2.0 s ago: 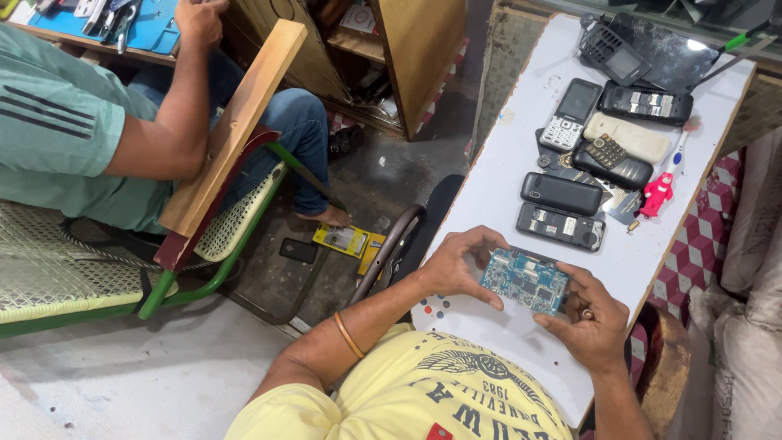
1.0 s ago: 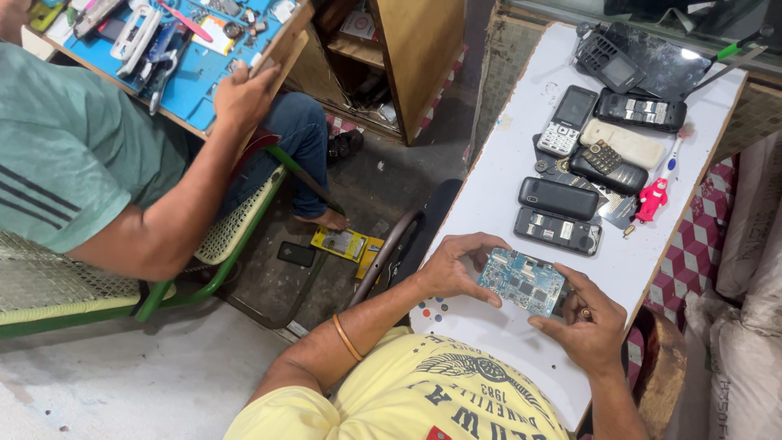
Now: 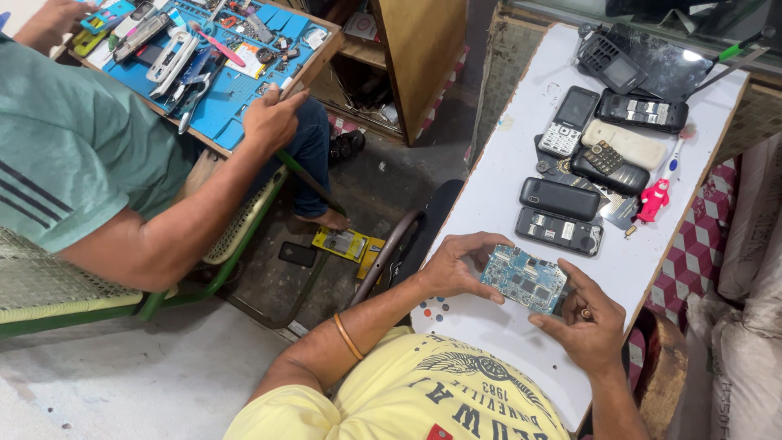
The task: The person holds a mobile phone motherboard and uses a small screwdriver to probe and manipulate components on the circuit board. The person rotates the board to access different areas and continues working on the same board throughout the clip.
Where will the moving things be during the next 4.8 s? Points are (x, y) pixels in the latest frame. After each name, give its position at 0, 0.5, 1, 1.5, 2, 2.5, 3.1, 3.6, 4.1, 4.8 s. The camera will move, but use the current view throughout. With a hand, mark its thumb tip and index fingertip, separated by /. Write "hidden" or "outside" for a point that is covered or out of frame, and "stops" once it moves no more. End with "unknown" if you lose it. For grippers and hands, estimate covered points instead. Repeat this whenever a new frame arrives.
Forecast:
blue-green phone motherboard: (524, 279) (525, 277) (524, 279) (524, 280) (526, 278) (525, 278) (526, 274) (531, 267) (524, 254) (525, 261)
left hand: (499, 304)/(511, 249) (501, 301)/(510, 246) (502, 302)/(508, 250) (502, 303)/(506, 252) (502, 300)/(510, 248) (505, 300)/(510, 248) (504, 298)/(512, 238) (499, 276)/(508, 237) (490, 260)/(492, 237) (493, 266)/(503, 227)
right hand: (533, 318)/(564, 264) (533, 314)/(565, 265) (533, 314)/(564, 267) (533, 314)/(562, 267) (535, 311)/(565, 265) (534, 311)/(566, 264) (534, 310)/(568, 261) (542, 298)/(573, 257) (547, 289)/(577, 253) (538, 298)/(574, 252)

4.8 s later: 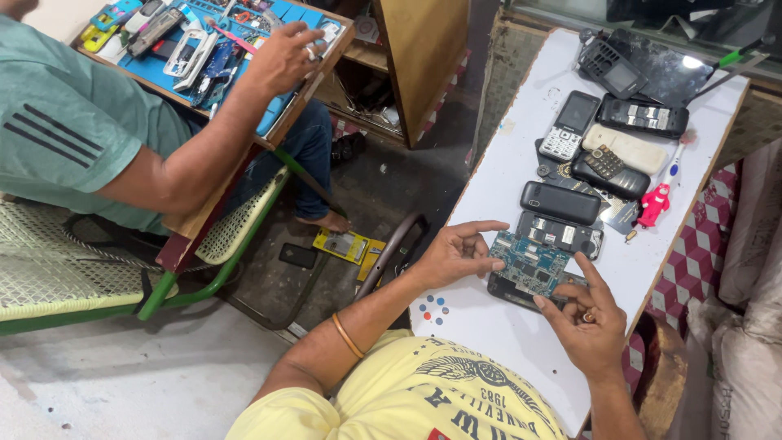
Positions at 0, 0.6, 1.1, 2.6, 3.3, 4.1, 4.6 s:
left hand: (497, 268)/(507, 229) (497, 266)/(508, 232) (498, 280)/(508, 229) (494, 281)/(484, 267) (497, 259)/(497, 257) (494, 254)/(500, 250) (495, 258)/(502, 240)

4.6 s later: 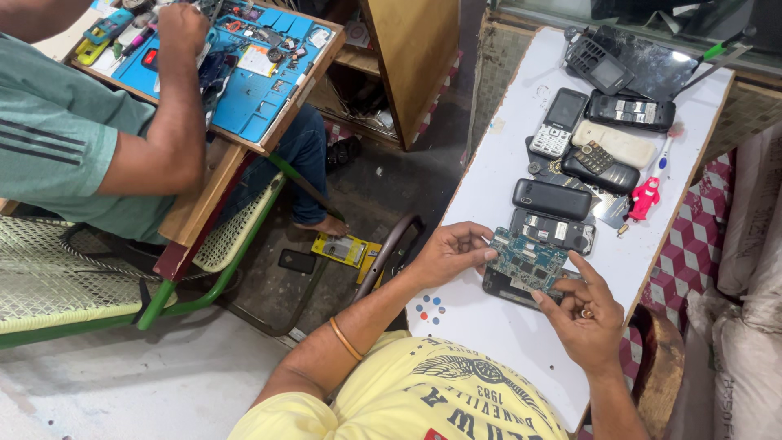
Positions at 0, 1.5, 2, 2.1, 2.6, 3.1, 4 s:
blue-green phone motherboard: (527, 260) (499, 240) (502, 237) (500, 237) (505, 241) (505, 248) (521, 260)
small orange screwdriver: hidden (599, 321) (465, 344) (465, 353) (509, 336) (551, 319) (584, 305)
left hand: (490, 255)/(497, 237) (484, 255)/(479, 216) (484, 235)/(489, 206) (483, 236)/(491, 211) (486, 242)/(490, 233) (494, 252)/(491, 239) (500, 257)/(513, 239)
right hand: (540, 297)/(572, 254) (591, 299)/(587, 283) (477, 343)/(452, 331) (473, 346)/(453, 332) (508, 340)/(498, 335) (542, 321)/(539, 298) (568, 290)/(571, 278)

